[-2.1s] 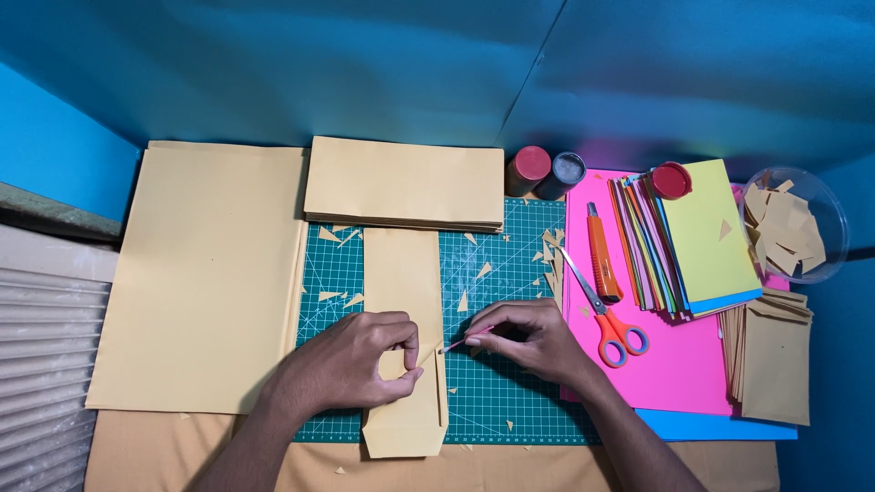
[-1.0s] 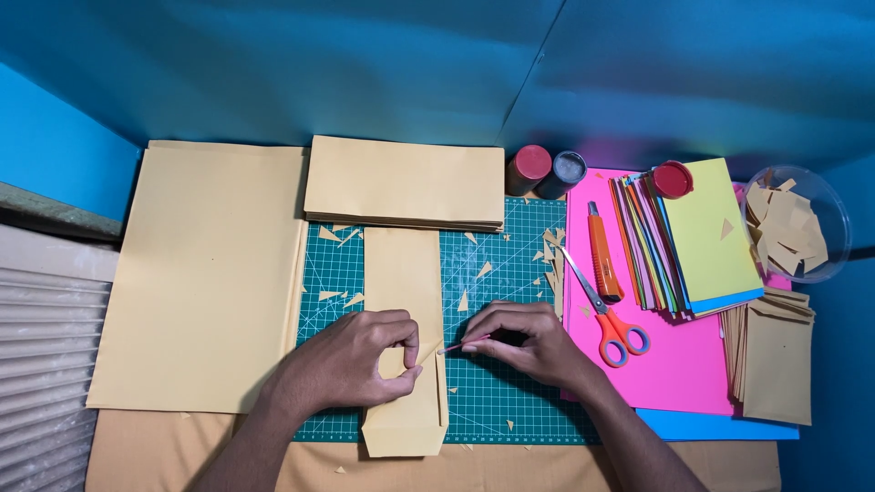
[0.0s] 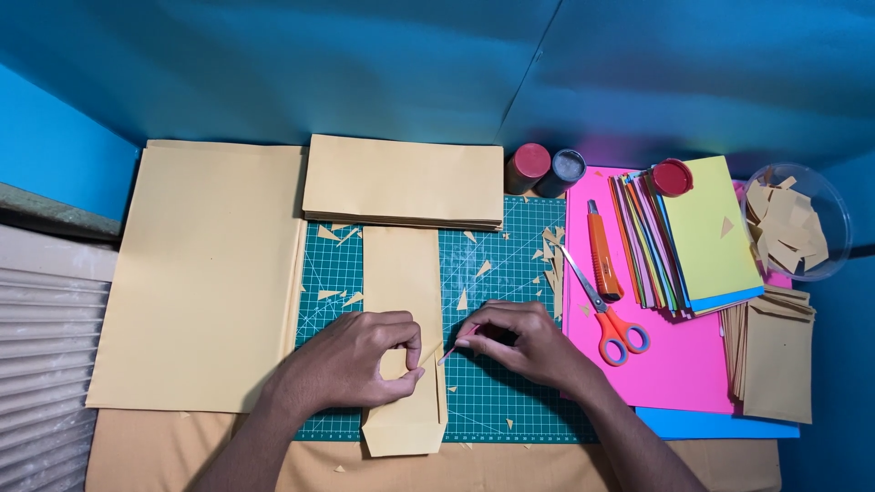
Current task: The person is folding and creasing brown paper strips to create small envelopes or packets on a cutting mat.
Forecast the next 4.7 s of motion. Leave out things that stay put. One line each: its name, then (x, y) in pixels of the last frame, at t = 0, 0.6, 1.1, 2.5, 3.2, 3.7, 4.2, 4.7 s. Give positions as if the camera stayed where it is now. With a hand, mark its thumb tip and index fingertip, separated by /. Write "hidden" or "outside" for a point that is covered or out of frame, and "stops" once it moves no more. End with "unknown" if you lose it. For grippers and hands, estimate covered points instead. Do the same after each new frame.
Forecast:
right hand: (461, 347)/(454, 337) (456, 343)/(441, 308) (454, 349)/(443, 298) (449, 354)/(434, 315) (450, 355)/(435, 314) (449, 359)/(430, 317) (449, 356)/(434, 309) (451, 359)/(432, 321)

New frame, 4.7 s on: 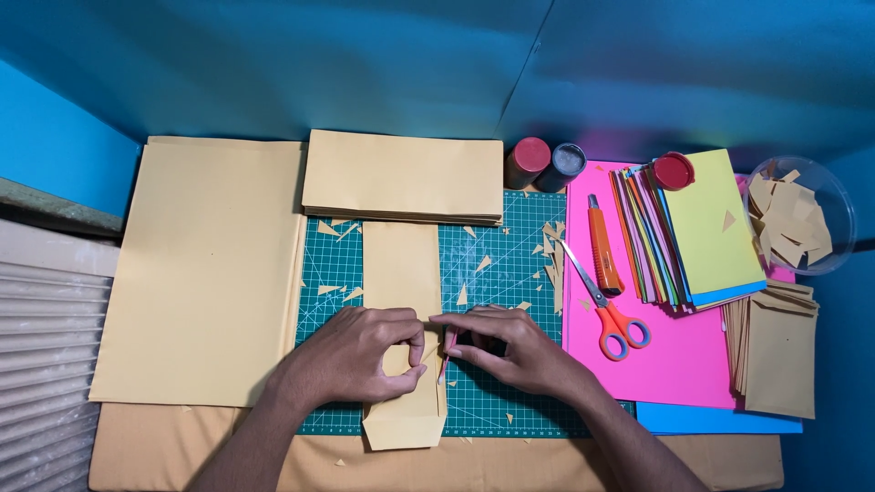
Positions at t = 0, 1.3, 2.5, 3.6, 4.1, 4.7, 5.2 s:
pink cotton swab: (447, 354) (446, 378) (445, 370) (442, 378) (446, 377) (447, 370) (449, 338)
right hand: (450, 353)/(432, 315) (453, 379)/(463, 363) (452, 366)/(461, 351) (452, 370)/(460, 357) (453, 370)/(460, 356) (451, 367)/(456, 352) (457, 336)/(468, 325)

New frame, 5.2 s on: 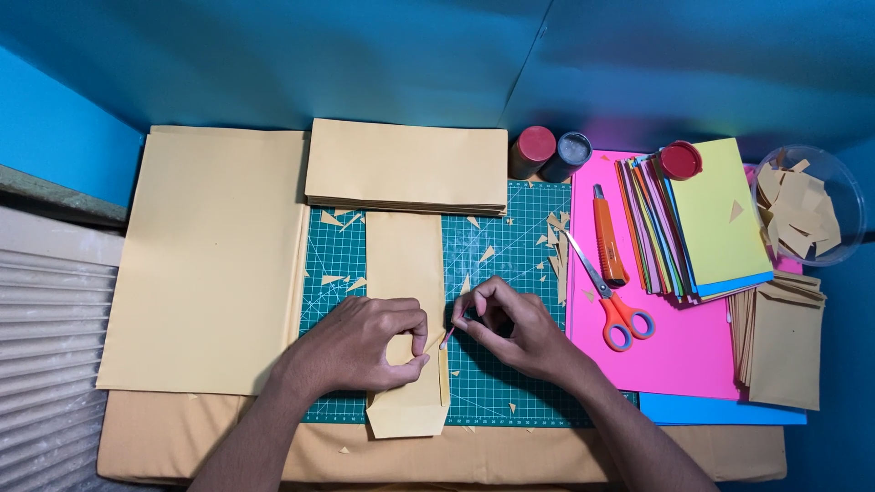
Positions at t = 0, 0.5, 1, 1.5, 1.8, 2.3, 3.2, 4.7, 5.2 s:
long brown paper envelope: (407, 325) (408, 325) (409, 326) (407, 328) (407, 327) (408, 325) (407, 326) (440, 351) (463, 354)
pink cotton swab: (453, 328) (487, 308) (502, 296) (587, 234) (640, 171) (608, 143) (586, 145) stops
left hand: (420, 359)/(411, 356) (437, 323)/(434, 317) (464, 378)/(438, 319) (462, 368)/(434, 328) (462, 415)/(435, 331) (465, 397)/(436, 328) (461, 358)/(437, 321) (409, 267)/(409, 256) (409, 257)/(415, 258)
right hand: (461, 326)/(471, 315) (495, 300)/(524, 291) (513, 287)/(544, 281) (590, 237)/(622, 242) (672, 170)/(696, 159) (599, 142)/(605, 114) (469, 281)/(461, 257) (446, 314)/(445, 273) (460, 310)/(456, 309)

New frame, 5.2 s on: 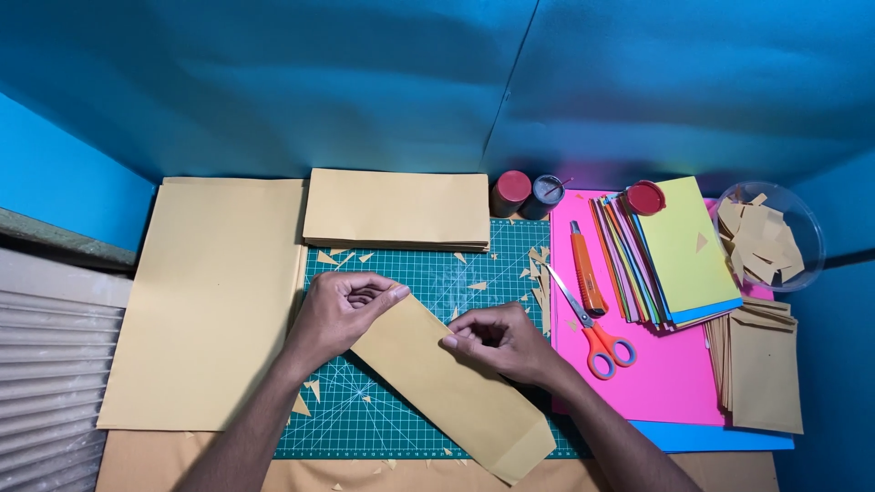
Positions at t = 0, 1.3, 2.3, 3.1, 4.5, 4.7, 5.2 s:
long brown paper envelope: (451, 383) (446, 402) (428, 377) (395, 340) (459, 394) (469, 409) (467, 410)
left hand: (398, 291)/(404, 292) (415, 303)/(423, 307) (378, 280)/(384, 278) (324, 254)/(330, 253) (409, 296)/(410, 294) (426, 308)/(428, 306) (435, 313)/(440, 311)
right hand: (448, 340)/(444, 340) (438, 331)/(441, 342) (443, 339)/(445, 346) (466, 349)/(469, 359) (449, 325)/(441, 316) (446, 308)/(439, 308) (450, 306)/(449, 314)

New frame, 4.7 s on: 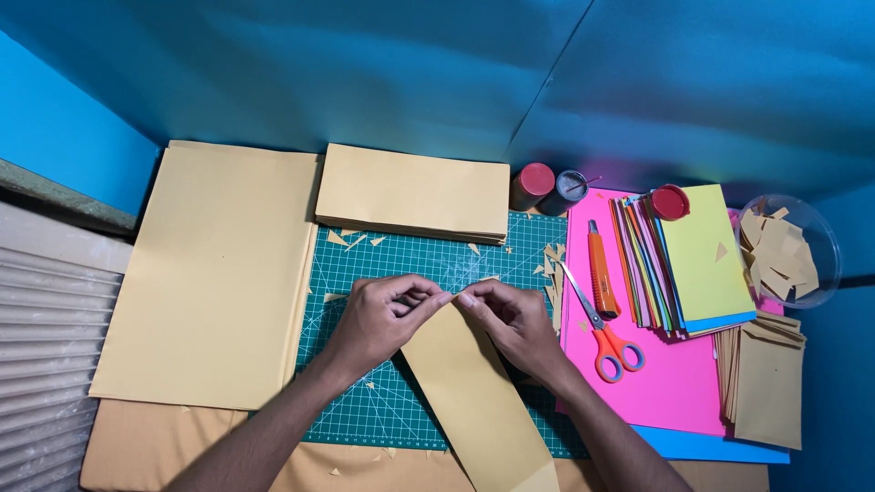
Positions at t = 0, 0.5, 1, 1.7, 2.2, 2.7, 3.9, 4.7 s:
long brown paper envelope: (479, 403) (476, 405) (494, 387) (471, 404) (449, 387) (422, 351) (445, 289) (472, 364)
left hand: (441, 298)/(442, 295) (450, 303)/(455, 301) (426, 298)/(434, 296) (452, 300)/(457, 293) (427, 278)/(433, 275) (384, 249)/(388, 246) (351, 262)/(341, 262) (454, 291)/(449, 263)
right hand: (460, 299)/(452, 299) (464, 298)/(462, 305) (501, 277)/(497, 285) (470, 287)/(464, 299) (456, 306)/(451, 319) (453, 318)/(445, 330) (534, 260)/(530, 248) (486, 292)/(484, 268)

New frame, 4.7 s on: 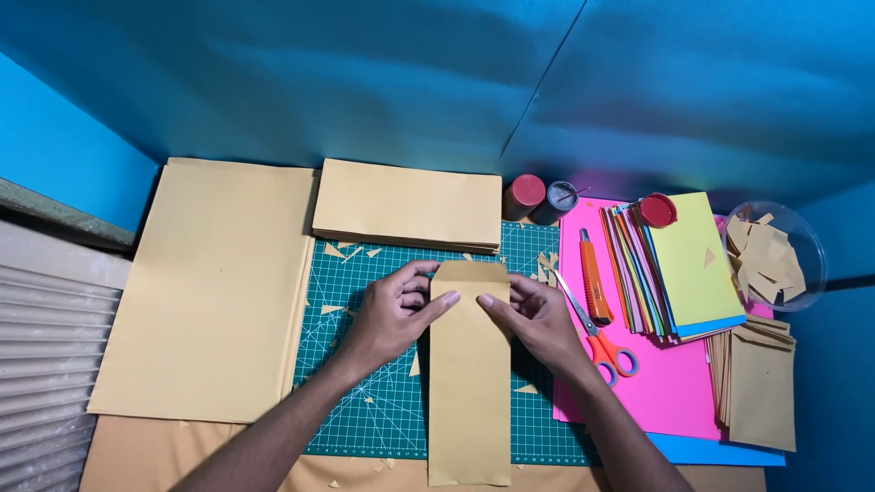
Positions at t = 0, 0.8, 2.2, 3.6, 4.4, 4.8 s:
long brown paper envelope: (469, 372) (458, 397) (482, 411) (491, 381) (488, 379) (473, 378)
left hand: (449, 300)/(444, 272) (446, 296)/(445, 280) (454, 312)/(458, 310) (438, 293)/(438, 295) (436, 289)/(438, 292) (431, 281)/(434, 286)
right hand: (481, 300)/(479, 277) (486, 298)/(475, 295) (467, 308)/(461, 311) (509, 277)/(503, 279) stops

